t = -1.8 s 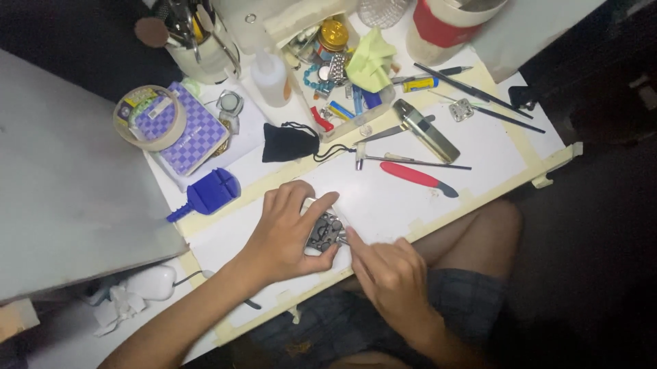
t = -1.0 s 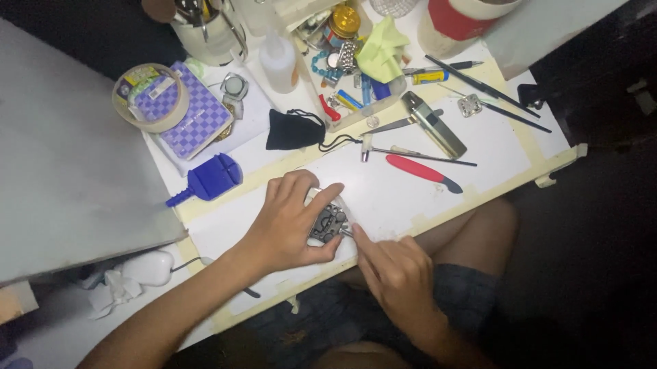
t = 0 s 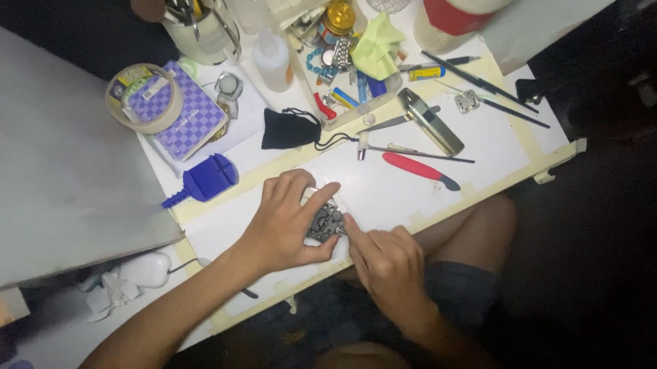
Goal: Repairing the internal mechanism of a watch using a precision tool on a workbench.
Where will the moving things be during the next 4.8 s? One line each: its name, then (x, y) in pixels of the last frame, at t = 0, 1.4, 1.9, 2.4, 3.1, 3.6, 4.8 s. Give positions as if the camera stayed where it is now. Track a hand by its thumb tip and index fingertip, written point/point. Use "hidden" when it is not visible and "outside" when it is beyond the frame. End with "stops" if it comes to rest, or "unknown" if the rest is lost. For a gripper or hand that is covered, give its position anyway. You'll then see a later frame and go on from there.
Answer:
right hand: (353, 238)/(345, 215) (359, 244)/(352, 225) (355, 237)/(346, 215) (359, 244)/(350, 220) (357, 237)/(347, 213) (361, 248)/(353, 226) (362, 251)/(355, 230)

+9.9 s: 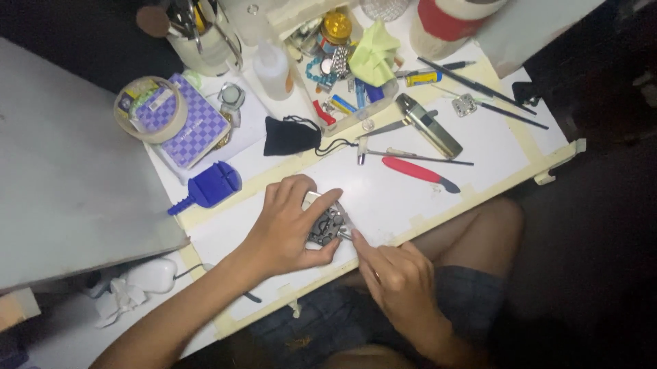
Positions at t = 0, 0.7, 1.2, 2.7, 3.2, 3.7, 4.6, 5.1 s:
pointed metal file: (352, 230) (349, 226) (346, 224) (343, 214) (345, 219) (348, 223) (342, 213) (346, 218)
left hand: (337, 239)/(338, 194) (335, 246)/(320, 201) (342, 253)/(315, 222) (346, 238)/(317, 216) stops
right hand: (364, 253)/(353, 232) (365, 257)/(353, 235) (358, 255)/(350, 232) (359, 240)/(347, 220) (359, 244)/(350, 227) (366, 250)/(353, 231) (358, 238)/(348, 221) (360, 247)/(350, 226)

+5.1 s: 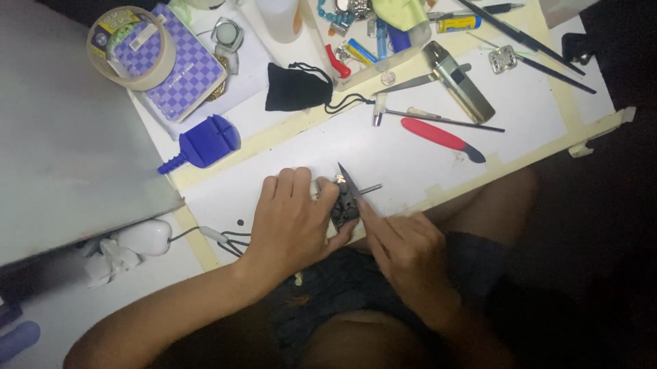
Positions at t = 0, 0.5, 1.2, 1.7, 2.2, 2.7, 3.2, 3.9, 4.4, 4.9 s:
right hand: (369, 224)/(359, 201) (371, 225)/(361, 204) (373, 222)/(361, 202) (369, 223)/(362, 202) (365, 211)/(355, 190) (367, 216)/(355, 194) (372, 224)/(361, 204) (369, 221)/(359, 200) (371, 221)/(359, 200) (364, 208)/(353, 189)

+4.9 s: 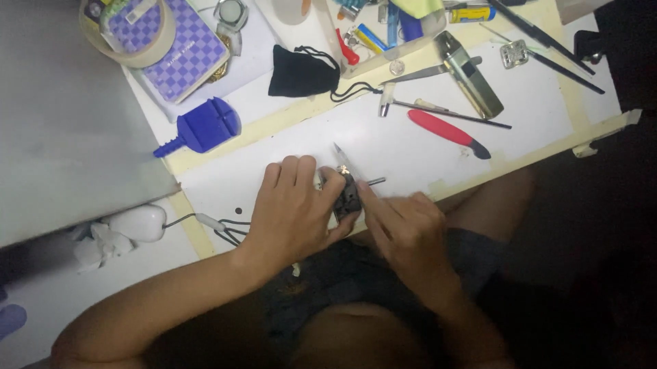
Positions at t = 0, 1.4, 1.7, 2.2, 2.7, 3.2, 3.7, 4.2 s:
pointed metal file: (354, 174) (362, 181) (363, 182) (396, 186) (410, 178) (378, 180) (366, 183) (373, 189)
left hand: (354, 206)/(326, 175) (338, 203)/(338, 164) (315, 195)/(336, 166) (337, 211)/(337, 166) (323, 184)/(343, 167) (326, 184)/(345, 166) (341, 196)/(344, 169) (345, 217)/(345, 167)
right hand: (369, 201)/(360, 182) (370, 213)/(367, 193) (373, 212)/(366, 193) (408, 210)/(404, 202) (413, 201)/(418, 169) (384, 203)/(385, 171) (380, 212)/(376, 191) (386, 222)/(381, 197)

